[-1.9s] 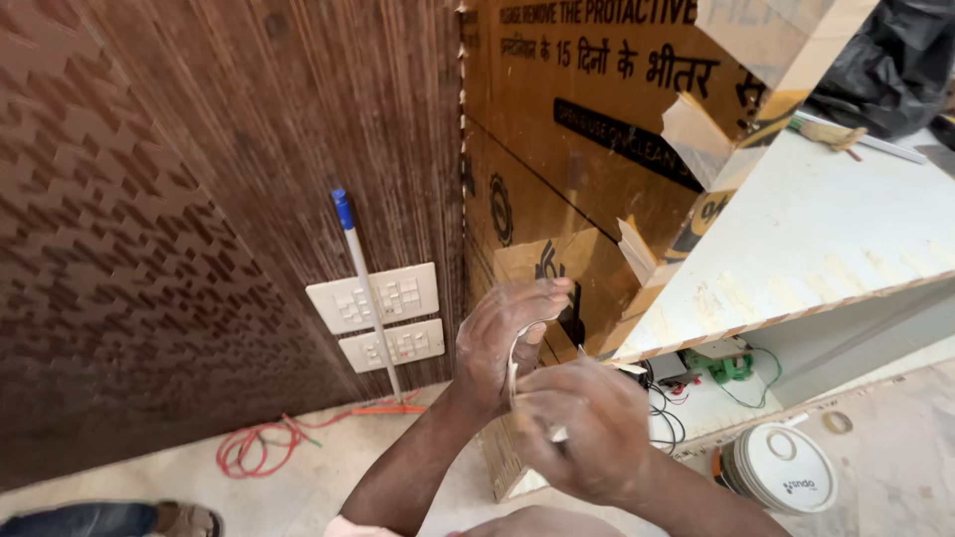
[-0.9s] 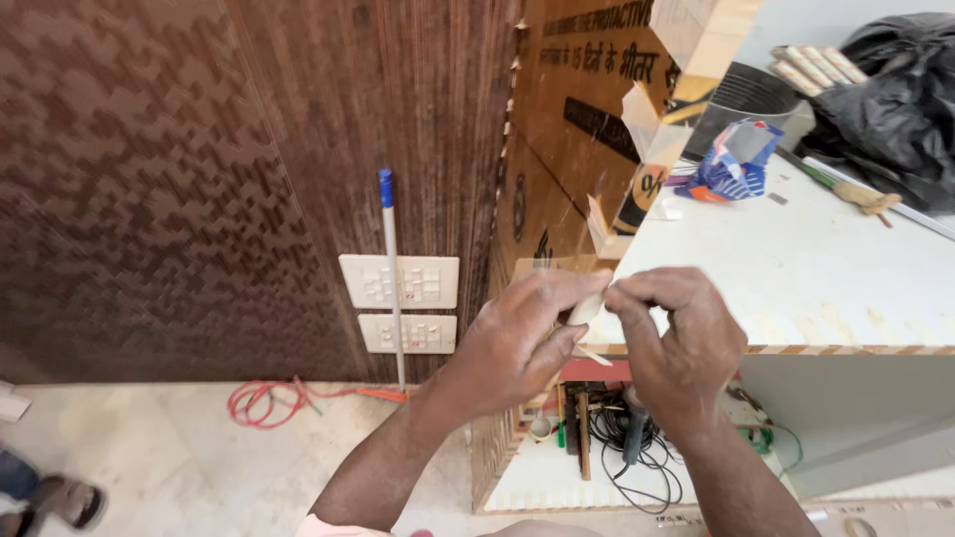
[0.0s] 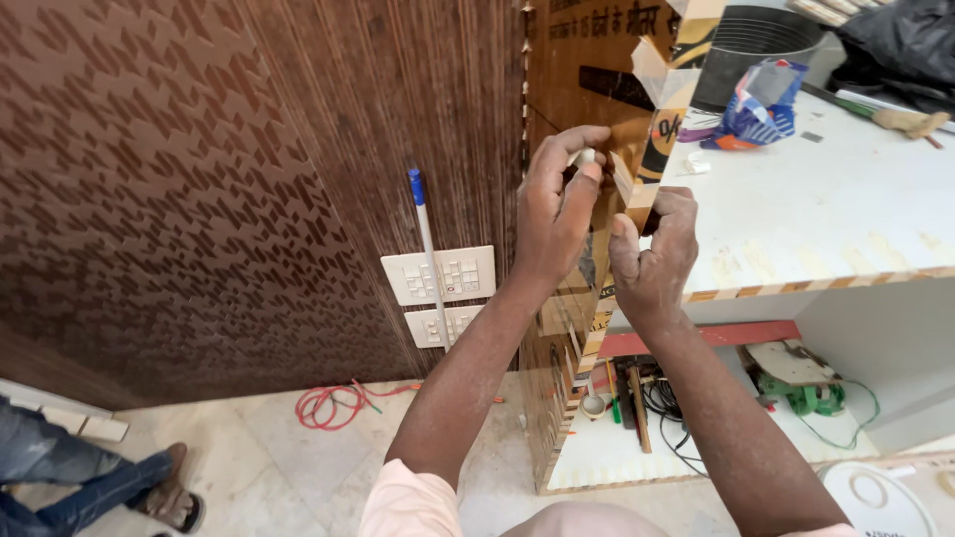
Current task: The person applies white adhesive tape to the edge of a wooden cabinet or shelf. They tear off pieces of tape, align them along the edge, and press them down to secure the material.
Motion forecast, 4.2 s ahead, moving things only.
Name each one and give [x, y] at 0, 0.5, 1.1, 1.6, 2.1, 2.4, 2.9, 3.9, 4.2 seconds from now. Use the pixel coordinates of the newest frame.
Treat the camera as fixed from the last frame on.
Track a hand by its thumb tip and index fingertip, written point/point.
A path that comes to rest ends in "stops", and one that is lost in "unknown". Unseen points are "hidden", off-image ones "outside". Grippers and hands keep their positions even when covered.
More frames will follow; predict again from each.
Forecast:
small folded masking tape piece: [585, 158] [577, 169] [585, 220] [582, 224] [579, 228] [555, 233] [562, 101] hidden hidden
white masking tape strip: [630, 182] [629, 186] [633, 204] [638, 211] [698, 185] [711, 178] [703, 176] [744, 160] [739, 165]
left hand: [588, 165]/[601, 138] [594, 166]/[594, 163] [609, 224]/[604, 224] [636, 251]/[628, 242] [570, 225]/[610, 212] [581, 221]/[599, 198] [622, 66]/[613, 37] [606, 115]/[604, 120] [615, 133]/[604, 137]
right hand: [615, 218]/[645, 200] [613, 216]/[644, 201] [607, 222]/[659, 205] [626, 225]/[649, 222] [722, 186]/[703, 187] [736, 192]/[731, 190] [712, 178]/[720, 156] [753, 172]/[747, 144] [739, 175]/[729, 147]

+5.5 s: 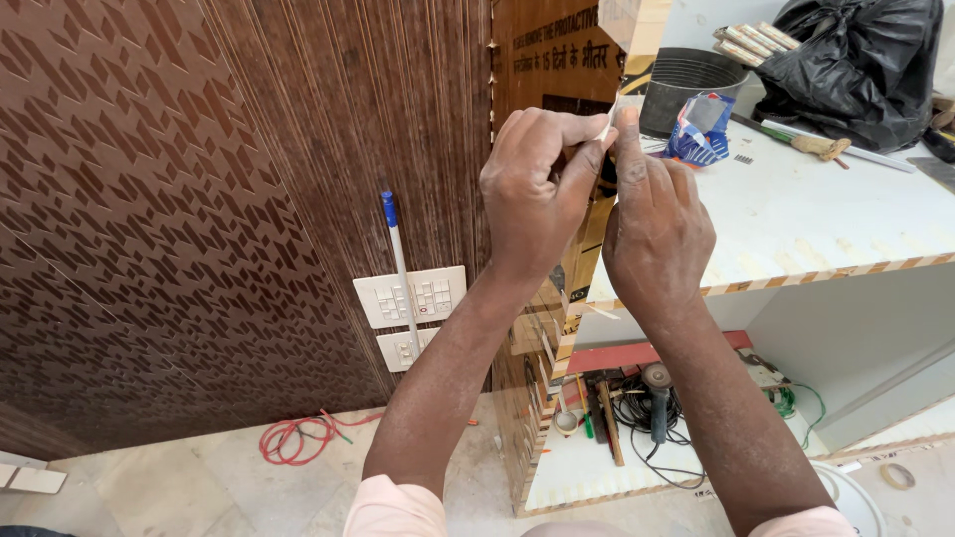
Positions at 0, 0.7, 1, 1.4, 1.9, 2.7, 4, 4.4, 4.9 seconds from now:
white masking tape strip: hidden hidden [674, 188] [687, 146] [698, 134] [715, 116] [687, 212] [729, 213] [716, 241]
white masking tape piece: [615, 116] [621, 128] [624, 132] [642, 139] [644, 122] [704, 116] [690, 185] [752, 183] [729, 216]
left hand: [604, 135]/[595, 132] [612, 164]/[616, 146] [628, 184]/[628, 160] [646, 199]/[657, 166] [643, 204]/[654, 171] [572, 207]/[579, 187] [623, 250]/[636, 229] [653, 276]/[657, 279] [652, 267]/[652, 216]
right hand: [630, 192]/[635, 111] [626, 207]/[630, 130] [671, 189]/[656, 165] [695, 160]/[696, 120] [644, 137]/[643, 131] [721, 132]/[715, 132] [692, 216]/[700, 198] [730, 215]/[746, 201] [708, 241]/[721, 240]

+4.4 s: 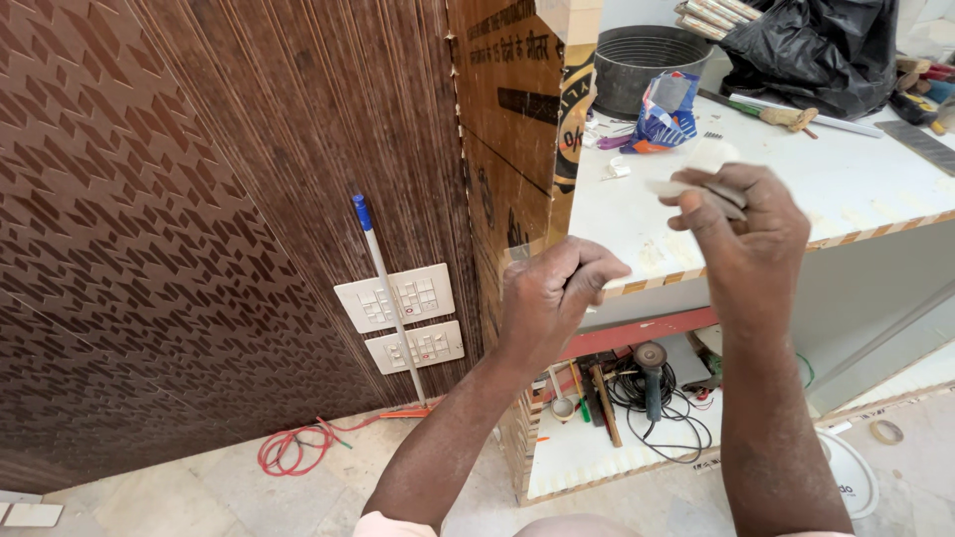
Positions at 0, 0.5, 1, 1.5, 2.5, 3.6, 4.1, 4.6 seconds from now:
white masking tape strip: [689, 189] [678, 220] [630, 242] [561, 233] [569, 234] [533, 224] [566, 183] [577, 181]
white masking tape piece: [710, 157] [690, 193] [662, 213] [661, 213] [606, 219] hidden hidden hidden
left hand: [616, 262]/[622, 264] [615, 253]/[611, 200] [590, 231]/[604, 251] [564, 226]/[539, 233] [591, 269]/[561, 233] [542, 231]/[514, 229] [571, 179]/[561, 167] [577, 172]/[568, 168]
right hand: [690, 192]/[706, 176] [670, 221]/[684, 218] [628, 237]/[657, 225] [664, 206]/[655, 183] [581, 238]/[615, 220] [638, 7]/outside outside outside/[646, 5]

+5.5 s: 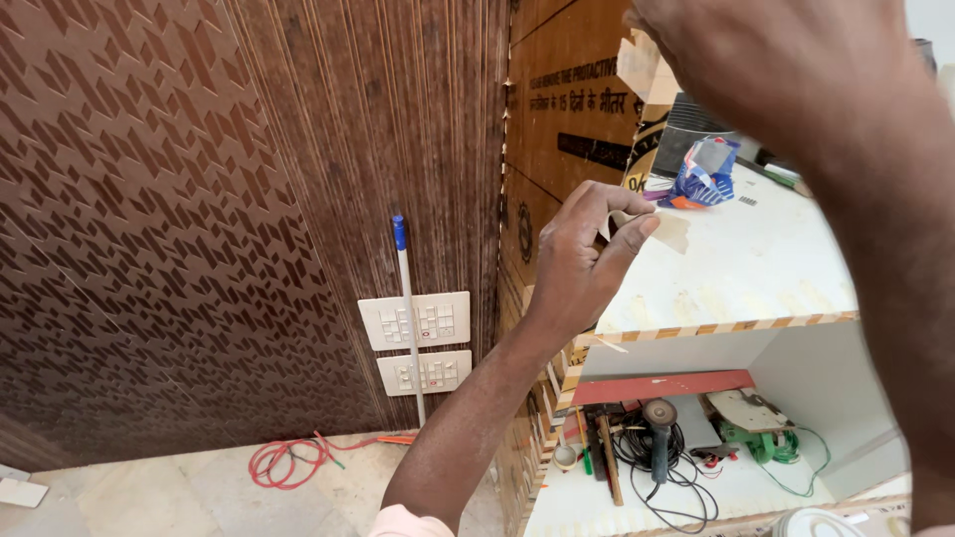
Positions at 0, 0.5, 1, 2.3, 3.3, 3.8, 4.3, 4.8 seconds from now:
wide masking tape strip: hidden hidden [634, 62] [682, 79] [738, 48] [730, 47] hidden hidden
left hand: [651, 222]/[641, 213] [651, 216]/[642, 209] [650, 214]/[642, 209] [650, 218]/[641, 215] [627, 222]/[646, 202] [620, 221]/[619, 218] [612, 212]/[633, 206] [589, 210]/[634, 212]

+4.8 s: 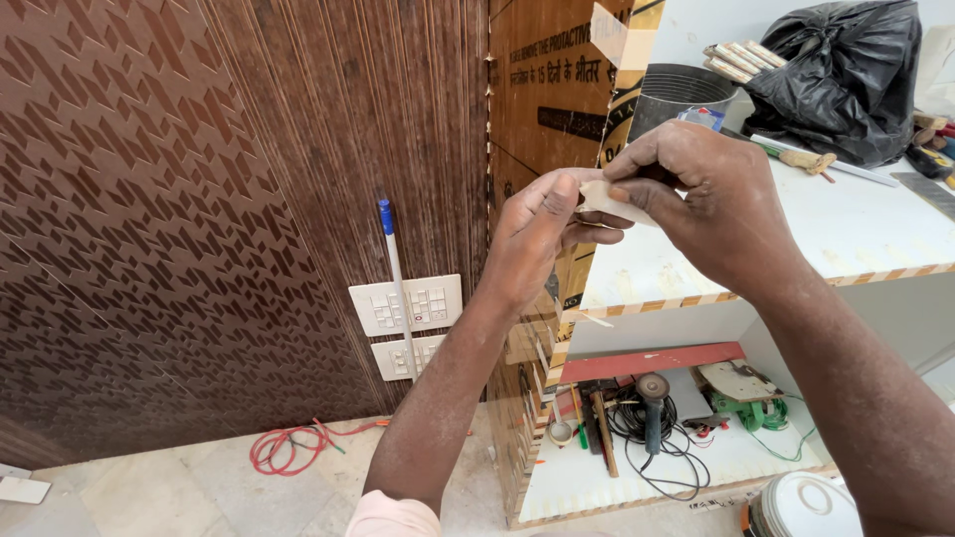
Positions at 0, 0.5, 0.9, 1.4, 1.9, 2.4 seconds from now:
white masking tape strip: [613, 201] [601, 197] [594, 190] [604, 208] [588, 217] [547, 180]
left hand: [562, 176]/[609, 179] [600, 202]/[611, 184] [566, 184]/[581, 175] [578, 193]/[581, 173] [577, 207]/[576, 191] [524, 169]/[532, 135]
right hand: [614, 191]/[620, 170] [606, 192]/[618, 179] [614, 202]/[619, 169] [625, 206]/[625, 209] [611, 211]/[611, 209] [636, 83]/[642, 87]

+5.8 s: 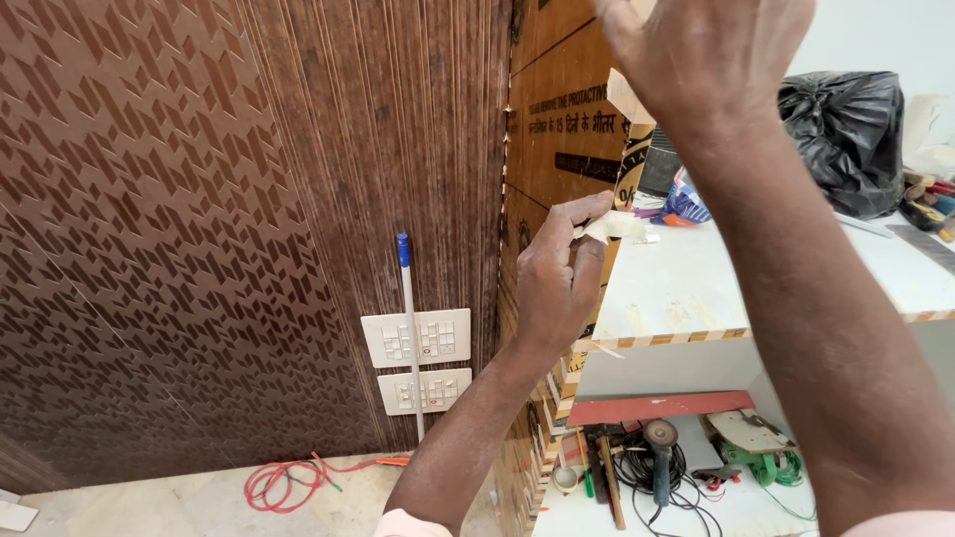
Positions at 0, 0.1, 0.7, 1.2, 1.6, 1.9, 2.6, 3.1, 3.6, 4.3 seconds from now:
white masking tape strip: [613, 227] [614, 229] [616, 231] [615, 230] [608, 231] [596, 243] [580, 217] [589, 228] [586, 250] [603, 245]
long masking tape strip: [639, 9] [634, 11] [654, 17] [659, 22] [665, 26] [664, 29] [688, 243] [616, 248] [614, 239] [605, 235]
left hand: [591, 235]/[601, 203] [591, 237]/[602, 205] [587, 244]/[602, 207] [585, 243]/[601, 206] [589, 229]/[589, 209] [582, 230]/[581, 219] [562, 231]/[547, 237] [585, 243]/[564, 247] [591, 257]/[573, 255] [576, 275]/[579, 254]
right hand: [623, 4]/outside outside outside outside outside outside [681, 250]/[705, 256] [599, 278]/[622, 283] [598, 266]/[621, 281] [593, 264]/[612, 264]

